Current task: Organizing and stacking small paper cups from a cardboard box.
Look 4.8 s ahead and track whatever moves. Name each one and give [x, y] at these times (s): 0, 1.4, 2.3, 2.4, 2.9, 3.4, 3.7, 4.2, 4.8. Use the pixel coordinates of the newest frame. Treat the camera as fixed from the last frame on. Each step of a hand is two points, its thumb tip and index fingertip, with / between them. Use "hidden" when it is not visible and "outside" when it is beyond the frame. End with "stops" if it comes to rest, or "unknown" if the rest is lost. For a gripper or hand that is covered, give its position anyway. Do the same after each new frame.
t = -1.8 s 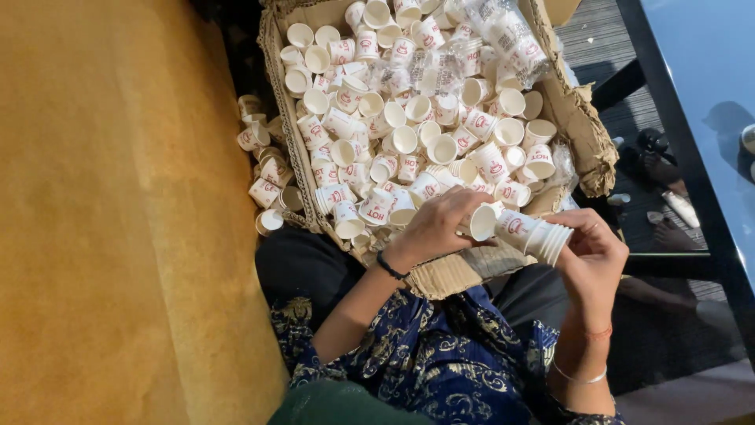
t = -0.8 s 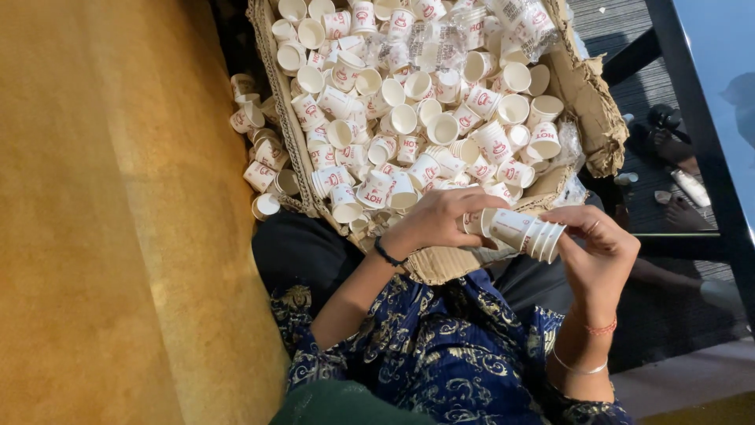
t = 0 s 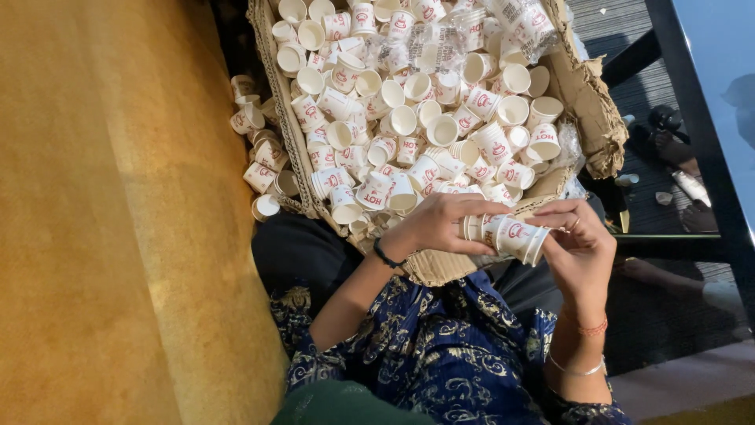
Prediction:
tall stack of paper cups: [474, 229] [472, 220] [473, 212] [472, 214] [473, 223] [467, 221] [467, 215] [469, 223] [468, 227]
short stack of paper cups: [492, 143] [492, 143] [536, 207] [542, 215] [522, 233] [519, 226] [538, 223] [538, 233] [541, 233]
left hand: [490, 258]/[510, 208] [490, 251]/[497, 205] [494, 237]/[490, 198] [494, 240]/[491, 196] [490, 250]/[502, 202] [490, 251]/[507, 193] [489, 239]/[503, 194] [488, 249]/[511, 203] [485, 258]/[509, 199]
right hand: [535, 229]/[535, 220] [518, 185]/[513, 155] [551, 201]/[564, 188] [557, 210]/[564, 198] [537, 224]/[533, 214] [539, 219]/[538, 207] [554, 216]/[555, 204] [548, 220]/[548, 208] [541, 225]/[547, 211]

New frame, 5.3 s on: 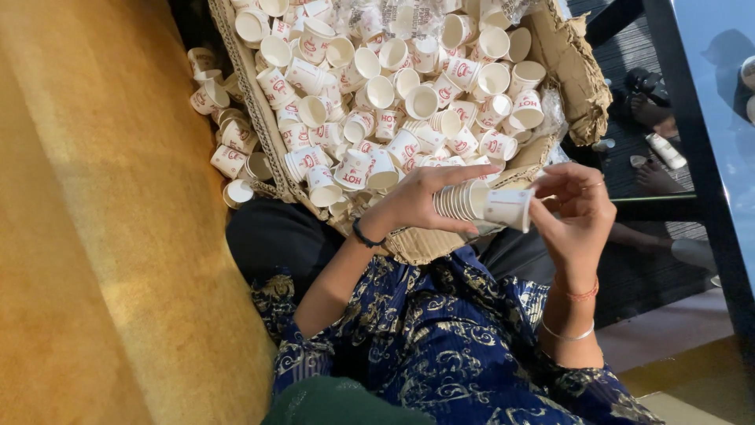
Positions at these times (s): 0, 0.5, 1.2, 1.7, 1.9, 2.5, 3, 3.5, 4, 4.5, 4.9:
tall stack of paper cups: [458, 201] [459, 176] [459, 176] [456, 175] [452, 174] [450, 177] [452, 169] [448, 161] [455, 191] stops
white paper cup with red print: [527, 110] [527, 110] [485, 169] hidden hidden hidden hidden hidden hidden hidden hidden
white paper cup with red print: [526, 78] [526, 78] [526, 78] [524, 80] [515, 99] [482, 167] [476, 161] hidden hidden hidden hidden
left hand: [474, 235]/[496, 169] [479, 209]/[481, 140] [475, 201]/[468, 136] [472, 197]/[477, 146] [470, 195]/[470, 149] [473, 200]/[477, 147] [472, 190]/[472, 136] [470, 180]/[461, 131] [474, 218]/[490, 160] [471, 217]/[483, 162] [472, 218]/[484, 167]
right hand: [528, 193]/[555, 170] [518, 147]/[521, 131] [495, 152]/[501, 137] [527, 90]/[525, 73] [534, 112]/[537, 93] [496, 186]/[507, 173] [501, 167]/[496, 156] [482, 160]/[478, 149] [529, 175]/[522, 164] [533, 172]/[529, 161] [533, 171]/[533, 162]

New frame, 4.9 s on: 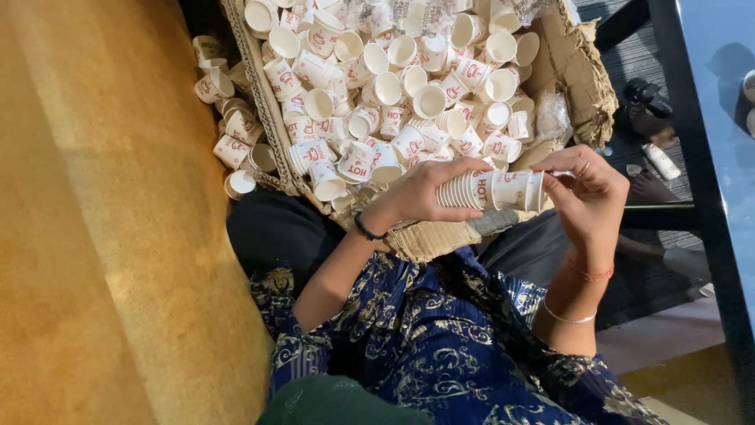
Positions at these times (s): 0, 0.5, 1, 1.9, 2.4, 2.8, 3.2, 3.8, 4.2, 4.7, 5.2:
tall stack of paper cups: [460, 190] [462, 189] [465, 166] [467, 178] [462, 171] [461, 171] [453, 143] [453, 158] [467, 170] [451, 147] [455, 150]
white paper cup with red print: [499, 85] [499, 85] [499, 85] [507, 207] [518, 157] [492, 162] hidden hidden hidden hidden hidden
white paper cup with red print: hidden hidden hidden hidden hidden hidden hidden [531, 129] [495, 156] hidden hidden
left hand: [478, 218]/[492, 168] [477, 218]/[493, 160] [479, 193]/[483, 132] [475, 206]/[491, 145] [472, 195]/[481, 137] [472, 196]/[482, 133] [465, 175]/[458, 109] [465, 182]/[460, 118] [472, 203]/[482, 131] [462, 173]/[453, 108] [467, 174]/[464, 112]
right hand: [540, 174]/[541, 165] [527, 169]/[525, 160] [487, 128]/[505, 86] [516, 218]/[496, 182] [514, 179]/[524, 124] [508, 194]/[495, 144] [533, 152]/[538, 102] [541, 127]/[541, 112] [503, 142]/[498, 131] [488, 155]/[492, 124] [493, 153]/[502, 137]

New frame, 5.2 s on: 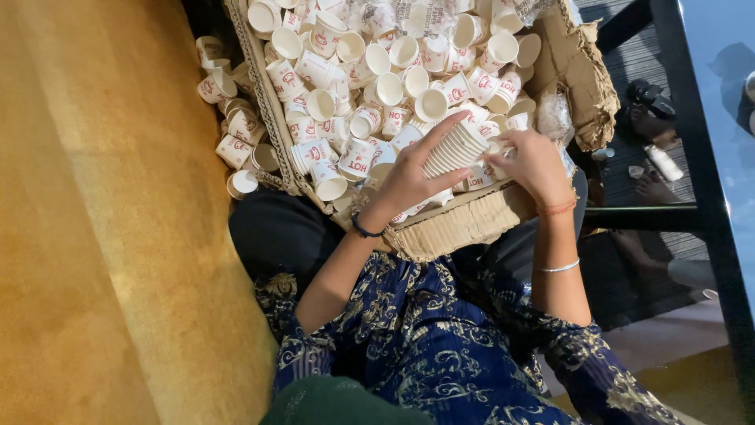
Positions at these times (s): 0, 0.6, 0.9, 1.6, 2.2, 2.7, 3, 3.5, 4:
tall stack of paper cups: [454, 151] [459, 169] [462, 166] [463, 158] [474, 173] [472, 202] [501, 198] [531, 190] [519, 178]
clear printed plastic sleeve: [416, 17] [416, 17] [416, 17] [416, 17] [416, 17] hidden hidden hidden [459, 87]
left hand: [466, 175]/[463, 112] [471, 196]/[468, 116] [472, 199]/[471, 119] [468, 191]/[468, 119] [471, 205]/[485, 154] [481, 200]/[493, 172] [509, 130]/[507, 123] [440, 4]/[435, 0] [477, 105]/[467, 104]
right hand: [492, 154]/[501, 137] [523, 146]/[514, 149] [506, 156]/[493, 148] [484, 167]/[509, 118] [519, 196]/[518, 172] [498, 206]/[489, 168] [526, 195]/[495, 165] [564, 195]/[540, 162] [552, 188]/[529, 152]

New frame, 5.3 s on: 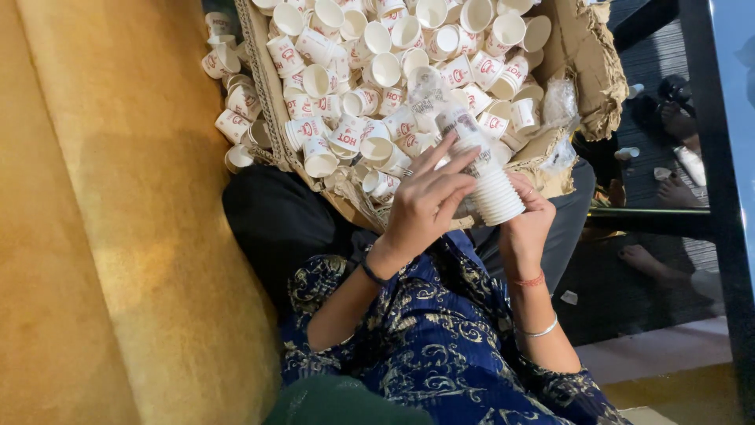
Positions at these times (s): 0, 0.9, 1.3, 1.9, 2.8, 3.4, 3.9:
tall stack of paper cups: [481, 171] [476, 150] [465, 162] [453, 149] [458, 149] [487, 182] outside
clear printed plastic sleeve: [452, 128] [479, 158] [466, 162] [454, 149] [457, 148] [487, 181] outside
left hand: [467, 186]/[467, 181] [502, 253]/[505, 249] [482, 213]/[467, 203] [445, 189]/[466, 150] [452, 191]/[460, 163] [458, 207]/[478, 195] [456, 203]/[469, 191]
right hand: [493, 190]/[498, 176] [493, 194]/[517, 163] [488, 190]/[498, 178] [467, 213]/[468, 197] [460, 190]/[481, 162] [489, 199]/[499, 165] [699, 185]/outside

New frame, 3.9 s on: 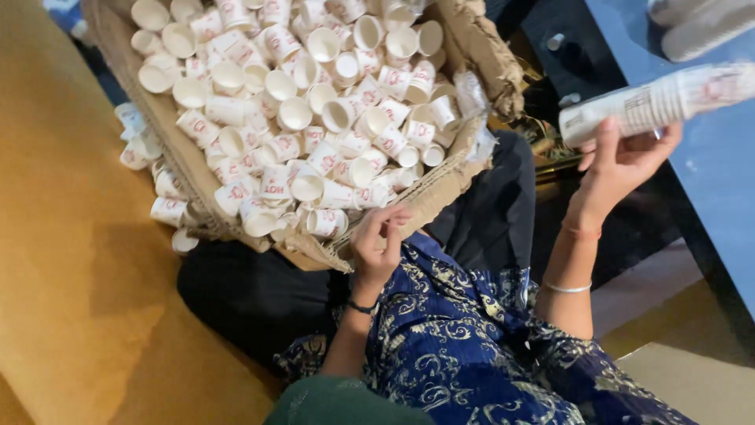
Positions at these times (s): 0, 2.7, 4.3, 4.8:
bunch of clear plastic sleeves: hidden hidden [284, 77] [307, 67]
right hand: [608, 129]/[664, 112] [326, 214]/[309, 191] [327, 204]/[324, 187] [328, 202]/[322, 179]

